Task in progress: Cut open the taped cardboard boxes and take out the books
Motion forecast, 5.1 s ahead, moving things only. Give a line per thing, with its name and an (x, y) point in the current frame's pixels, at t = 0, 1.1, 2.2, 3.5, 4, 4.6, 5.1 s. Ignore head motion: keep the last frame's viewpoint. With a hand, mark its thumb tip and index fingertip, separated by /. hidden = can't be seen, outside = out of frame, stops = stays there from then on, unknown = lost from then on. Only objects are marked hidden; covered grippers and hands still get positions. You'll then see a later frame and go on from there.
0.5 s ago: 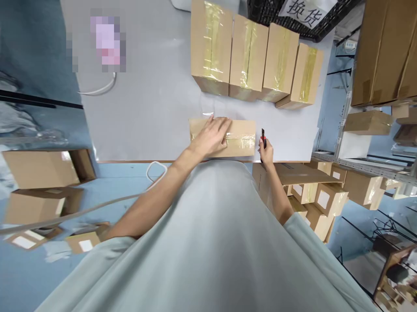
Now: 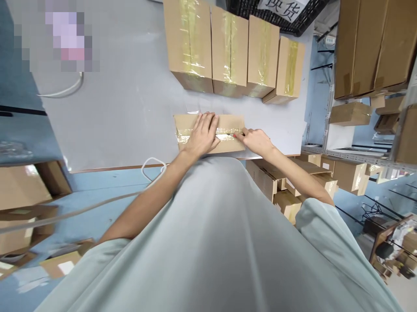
taped cardboard box: (210, 134) (205, 134) (209, 131) (213, 131) (214, 134) (218, 136) (221, 136)
red and black utility knife: (240, 135) (261, 141) (252, 135) (193, 143) (193, 147) (198, 152) (196, 152)
left hand: (215, 139)/(220, 116) (206, 139)/(211, 115) (179, 116)/(181, 105) (189, 122)/(190, 114) (189, 123)/(191, 117) (186, 121)/(193, 116) (187, 122)/(195, 118)
right hand: (245, 137)/(236, 134) (253, 133)/(255, 138) (245, 136)/(253, 131) (189, 149)/(199, 139) (194, 158)/(202, 153) (201, 159)/(205, 155) (206, 161)/(205, 162)

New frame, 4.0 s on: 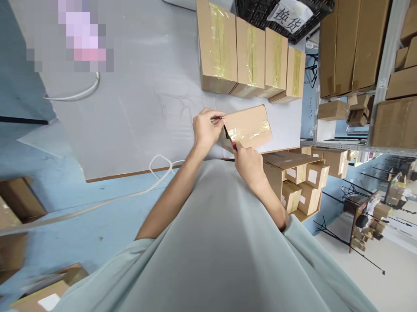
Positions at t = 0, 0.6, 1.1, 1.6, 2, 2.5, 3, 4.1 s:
red and black utility knife: (232, 141) (237, 146) (237, 145) (238, 146) (239, 147) (284, 136) (278, 137) (278, 144)
left hand: (224, 121)/(225, 116) (222, 119)/(227, 115) (223, 120)/(228, 116) (227, 122)/(231, 118) (228, 119)/(232, 117) (268, 134)/(271, 132) (268, 135)/(270, 131) (264, 135)/(266, 129)
right hand: (237, 149)/(237, 146) (241, 150)/(239, 148) (246, 152)/(239, 154) unknown

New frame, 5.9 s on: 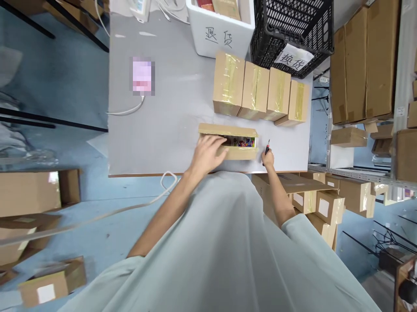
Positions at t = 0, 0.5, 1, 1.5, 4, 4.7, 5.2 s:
white children's book: (242, 142) (242, 142) (242, 142) (247, 143) (248, 135) (223, 110) (213, 121)
left hand: (224, 148)/(225, 142) (227, 160)/(230, 164) (228, 177)/(230, 175) (254, 152)/(247, 152) (264, 147)/(263, 143) (217, 105)/(227, 118) unknown
right hand: (263, 150)/(264, 150) (253, 140)/(253, 134) (249, 118)/(250, 114) (256, 144)/(252, 143) (265, 138)/(270, 135) (222, 129)/(219, 117) (200, 142)/(197, 125)

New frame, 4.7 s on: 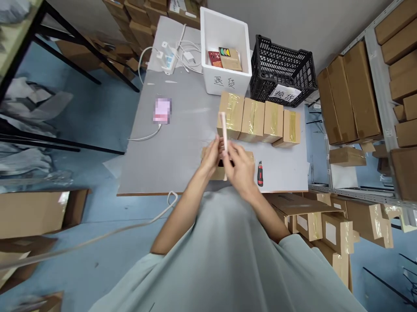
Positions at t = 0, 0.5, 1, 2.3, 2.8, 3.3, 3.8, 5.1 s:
taped cardboard box: (223, 166) (223, 166) (223, 166) (223, 166) (223, 166) (223, 166) (223, 166) outside
white children's book: (224, 136) (216, 146) (225, 144) (238, 142) (237, 146) (228, 75) (223, 61) (223, 61)
right hand: (221, 153)/(220, 142) (203, 164)/(202, 149) (222, 158)/(222, 146) (241, 148)/(240, 150) (246, 152)/(245, 144) (244, 81)/(245, 75) (259, 141)/(257, 145) (24, 278)/(61, 254)

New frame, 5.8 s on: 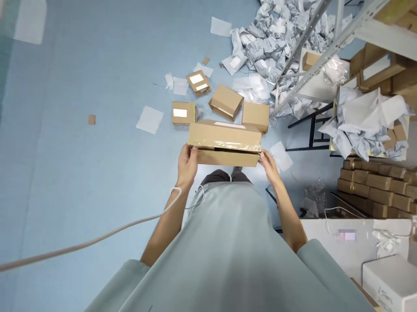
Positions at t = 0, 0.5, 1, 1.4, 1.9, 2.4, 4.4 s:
taped cardboard box: (224, 144) (184, 64) (225, 107) stops
taped cardboard box: (357, 310) (357, 310) (357, 310) (357, 310) (357, 310) (357, 310) (311, 296)
left hand: (195, 145)/(197, 148) (168, 91)/(170, 88) (168, 83)/(164, 77) (226, 110)/(226, 108) (296, 274)/(293, 265) outside (330, 295)/(329, 287)
right hand: (260, 153)/(255, 149) (219, 85)/(221, 87) (210, 87)/(210, 87) (248, 126)/(248, 126) (298, 307)/(291, 287) outside outside

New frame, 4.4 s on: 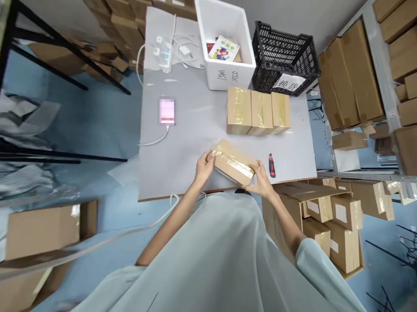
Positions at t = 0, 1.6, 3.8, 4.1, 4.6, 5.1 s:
right hand: (244, 187)/(249, 165) (251, 168)/(248, 169) (246, 163)/(244, 160) (249, 168)/(246, 165) (252, 161)/(251, 159) (245, 160)/(245, 154)

